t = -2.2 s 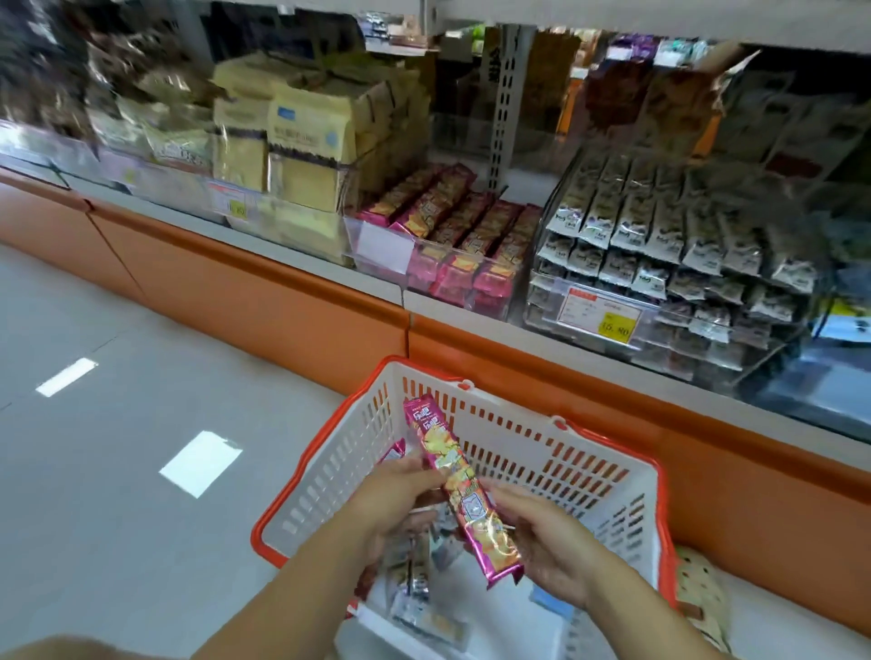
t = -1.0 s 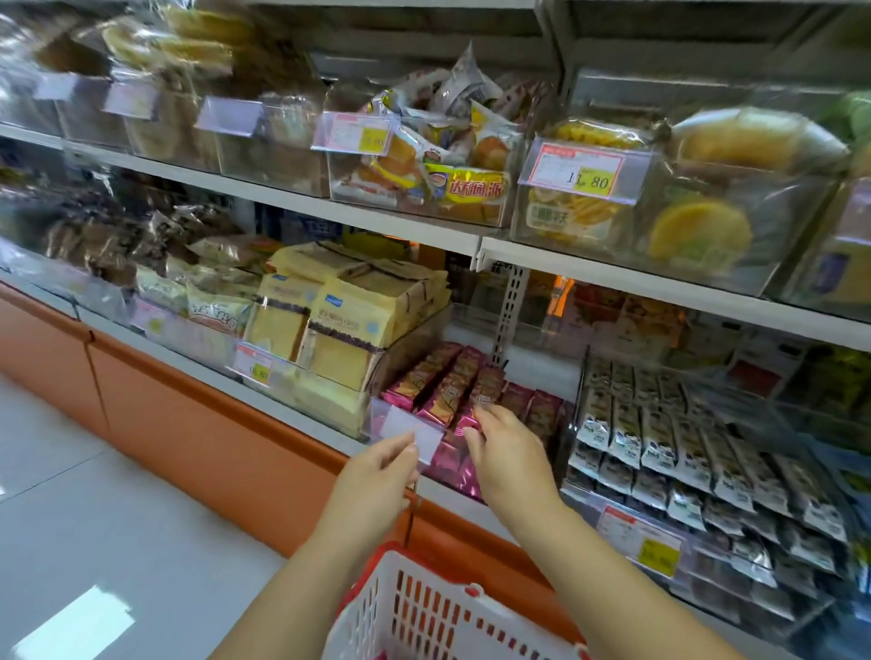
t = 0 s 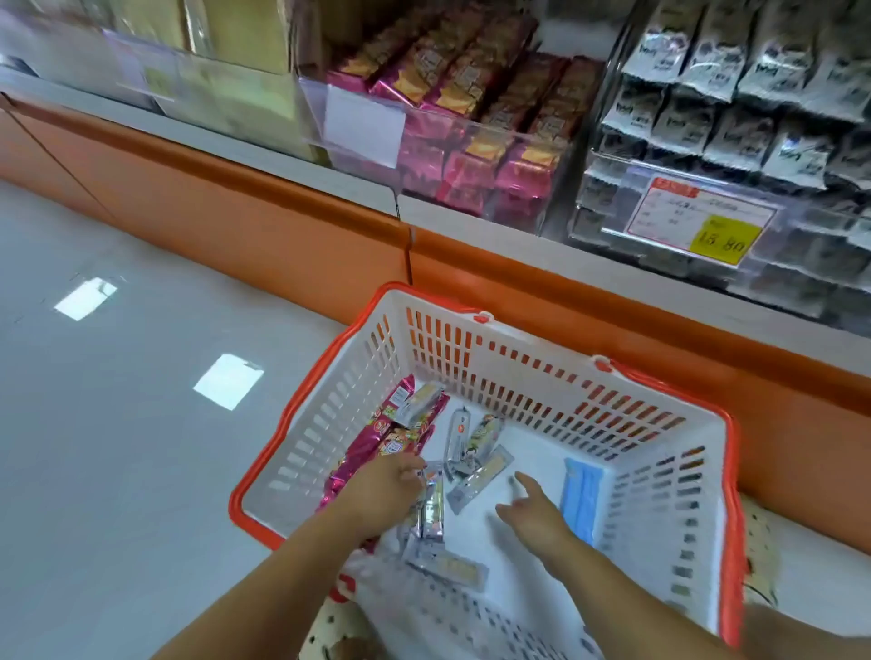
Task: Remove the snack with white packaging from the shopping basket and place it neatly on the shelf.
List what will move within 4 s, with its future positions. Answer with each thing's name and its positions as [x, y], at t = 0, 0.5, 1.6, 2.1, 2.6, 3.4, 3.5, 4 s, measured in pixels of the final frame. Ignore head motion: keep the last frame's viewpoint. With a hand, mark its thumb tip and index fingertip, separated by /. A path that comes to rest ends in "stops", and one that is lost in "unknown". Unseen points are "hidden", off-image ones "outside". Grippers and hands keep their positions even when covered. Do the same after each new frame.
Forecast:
small white snack pack: [479, 479] [467, 508] [614, 420] [776, 231] outside outside stops
left hand: [408, 475]/[410, 482] [408, 466]/[416, 466] [562, 437]/[567, 393] [760, 293]/[742, 268] [674, 82]/outside [510, 343]/[522, 292] [468, 417]/[475, 382] [411, 482]/[421, 460]
right hand: [497, 504]/[516, 469] [470, 491]/[490, 476] [641, 470]/[651, 402] [822, 247]/[855, 196] outside [725, 240]/[699, 217] [583, 405]/[559, 387] [486, 459]/[484, 433]

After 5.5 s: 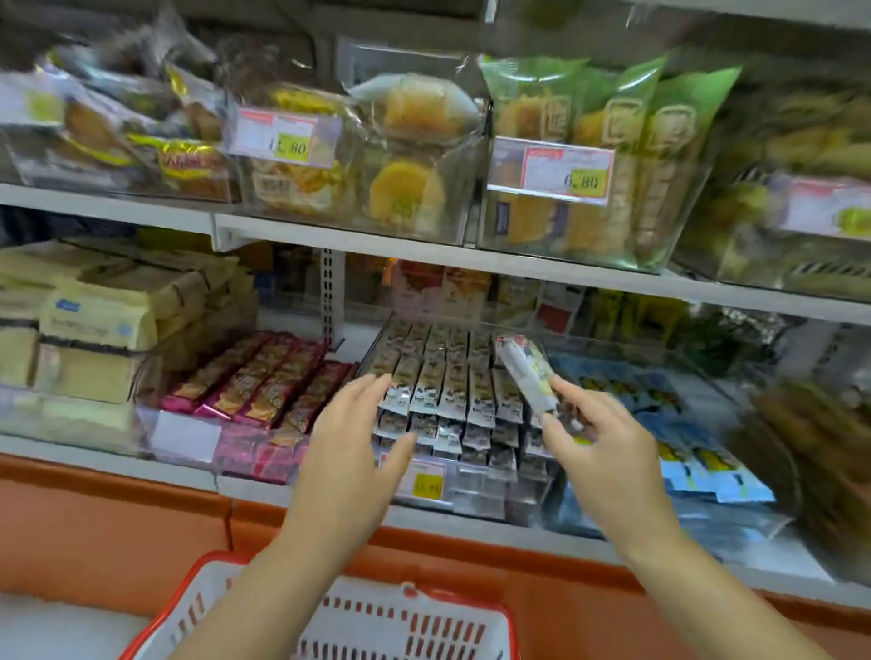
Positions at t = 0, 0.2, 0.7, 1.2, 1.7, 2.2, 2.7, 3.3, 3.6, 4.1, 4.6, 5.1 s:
small white snack pack: [528, 374] [544, 342] [507, 346] [508, 345] [508, 345] [508, 345] [508, 345] [508, 345] [508, 345] [508, 345] hidden hidden
light blue snack pack: outside outside outside outside outside outside outside [578, 475] [618, 405] [596, 427] stops
left hand: [414, 428]/[390, 366] [405, 434]/[353, 364] [395, 440]/[347, 367] [325, 628]/[330, 568] outside outside outside [568, 445]/[566, 425] [570, 431]/[565, 389] [513, 501]/[521, 455] outside outside
right hand: [542, 419]/[545, 373] [546, 354]/[555, 333] [519, 344]/[532, 355] [404, 563]/[390, 533] outside outside outside [615, 527]/[616, 467] [632, 419]/[628, 387] [593, 462]/[582, 436] outside outside

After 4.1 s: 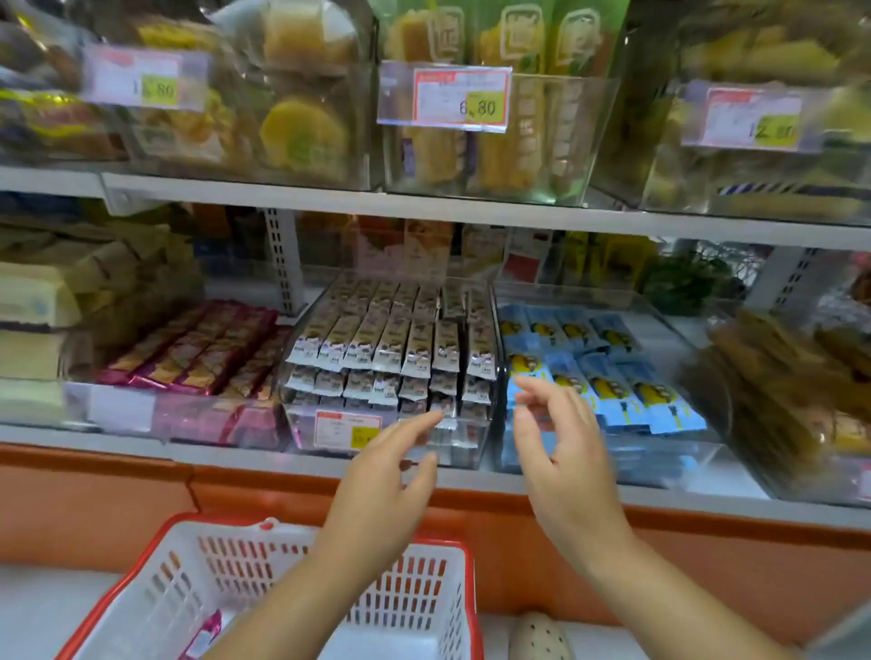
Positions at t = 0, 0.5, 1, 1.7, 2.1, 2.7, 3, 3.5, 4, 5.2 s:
small white snack pack: outside outside outside [276, 652] [281, 509] [330, 315] [318, 316] stops
left hand: [433, 462]/[441, 416] outside outside outside/[246, 636] [237, 554]/[248, 515] [260, 390]/[246, 343] [276, 391]/[267, 343] [212, 452]/[224, 404] outside outside
right hand: [504, 417]/[495, 392] outside outside outside/[307, 621] [328, 512]/[333, 450] [321, 302]/[351, 281] [312, 302]/[327, 307] [306, 315]/[298, 304] outside outside/[296, 629]

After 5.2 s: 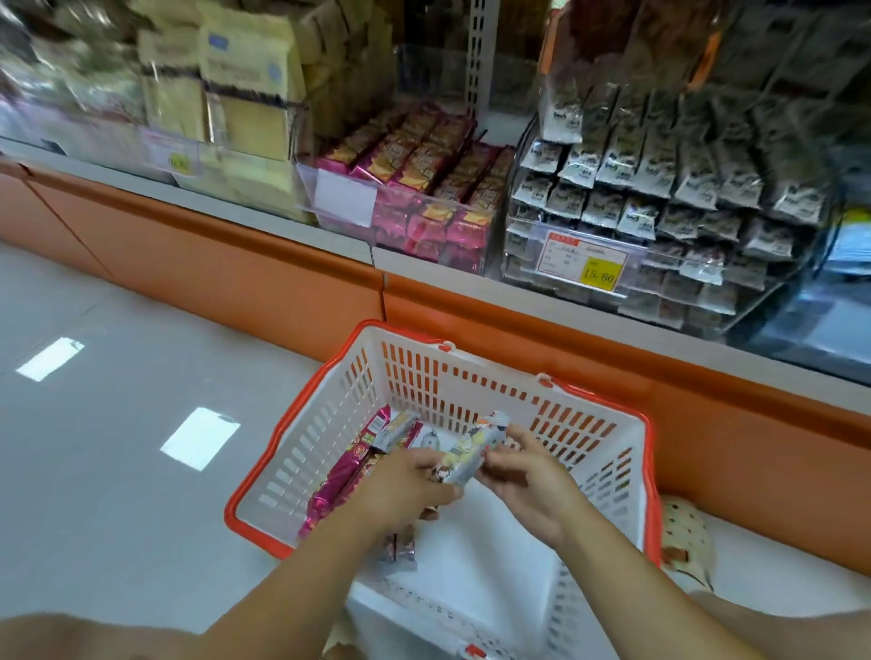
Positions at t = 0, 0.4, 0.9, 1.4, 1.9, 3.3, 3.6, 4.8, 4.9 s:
small white snack pack: [471, 450] [524, 423] [711, 153] [609, 111] [617, 88] hidden [609, 104] stops
small white snack pack: [404, 544] [404, 544] hidden hidden hidden [417, 508] [453, 453] [658, 100] [652, 96]
left hand: [464, 487]/[465, 465] [502, 450]/[513, 409] [676, 237]/[667, 139] [572, 104]/[570, 62] [559, 97]/[559, 44] [366, 474]/[375, 460] [444, 432]/[433, 410] [548, 184]/[550, 94] [544, 186]/[553, 96]
right hand: [485, 456]/[483, 426] [545, 436]/[546, 378] [706, 142]/[711, 134] [616, 57]/[633, 78] [613, 85]/[626, 45] [411, 514]/[431, 517] [445, 469]/[463, 450] [626, 116]/[662, 89] [611, 123]/[654, 89]

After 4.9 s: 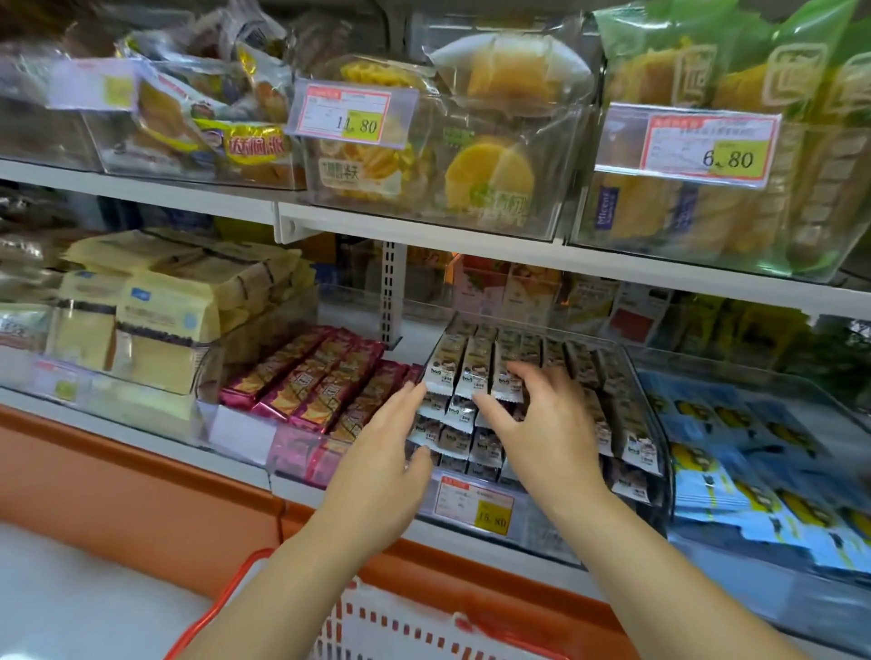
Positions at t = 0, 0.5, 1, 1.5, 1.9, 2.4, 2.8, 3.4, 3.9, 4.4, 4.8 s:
small white snack pack: outside outside outside outside outside [559, 550] [573, 387] [540, 385] stops
left hand: [428, 439]/[429, 369] [332, 606]/[358, 554] outside outside outside [454, 524]/[458, 494] [448, 433]/[428, 366] [377, 481]/[379, 417] outside outside outside
right hand: [478, 389]/[509, 359] [433, 574]/[419, 537] outside outside outside [574, 597]/[582, 562] [572, 398]/[585, 377] [547, 417]/[550, 379] outside outside outside

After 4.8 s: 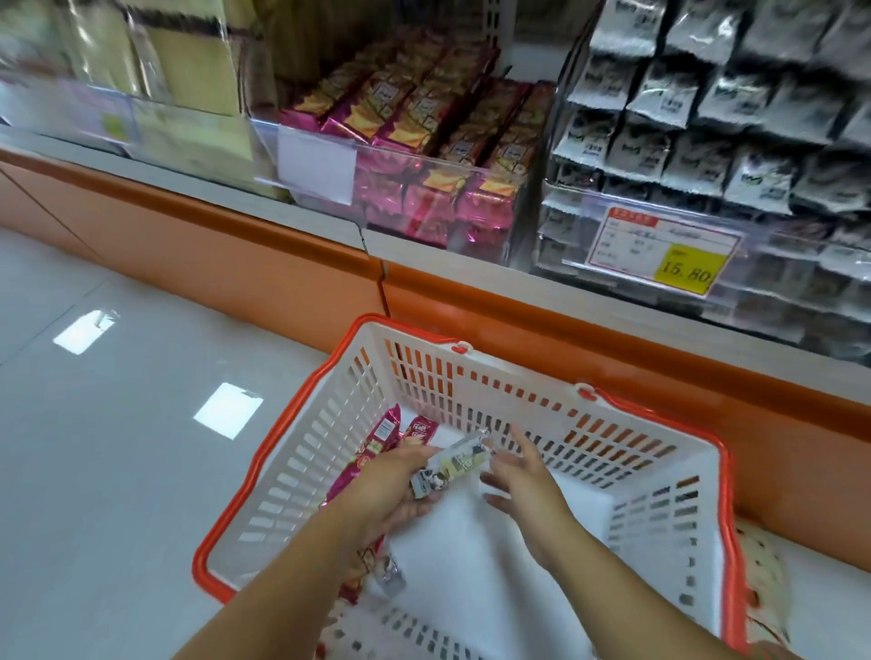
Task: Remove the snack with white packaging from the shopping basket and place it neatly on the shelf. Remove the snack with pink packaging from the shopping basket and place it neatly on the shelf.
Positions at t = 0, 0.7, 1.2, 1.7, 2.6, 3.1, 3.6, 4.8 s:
small white snack pack: [450, 464] [576, 473] outside outside outside outside outside hidden
long pink snack pack: [411, 442] hidden hidden hidden [390, 479] [410, 501] [380, 409] [489, 110]
left hand: [429, 454]/[450, 455] [569, 497]/[573, 478] [699, 134]/outside [633, 149]/outside [375, 518]/[358, 495] [390, 524]/[361, 543] [350, 591]/[303, 538] [327, 300]/[317, 228]
right hand: [491, 462]/[505, 424] [589, 480]/[616, 409] outside outside [478, 530]/[474, 532] [460, 519]/[457, 506] [328, 492]/[381, 398] [441, 103]/[450, 27]

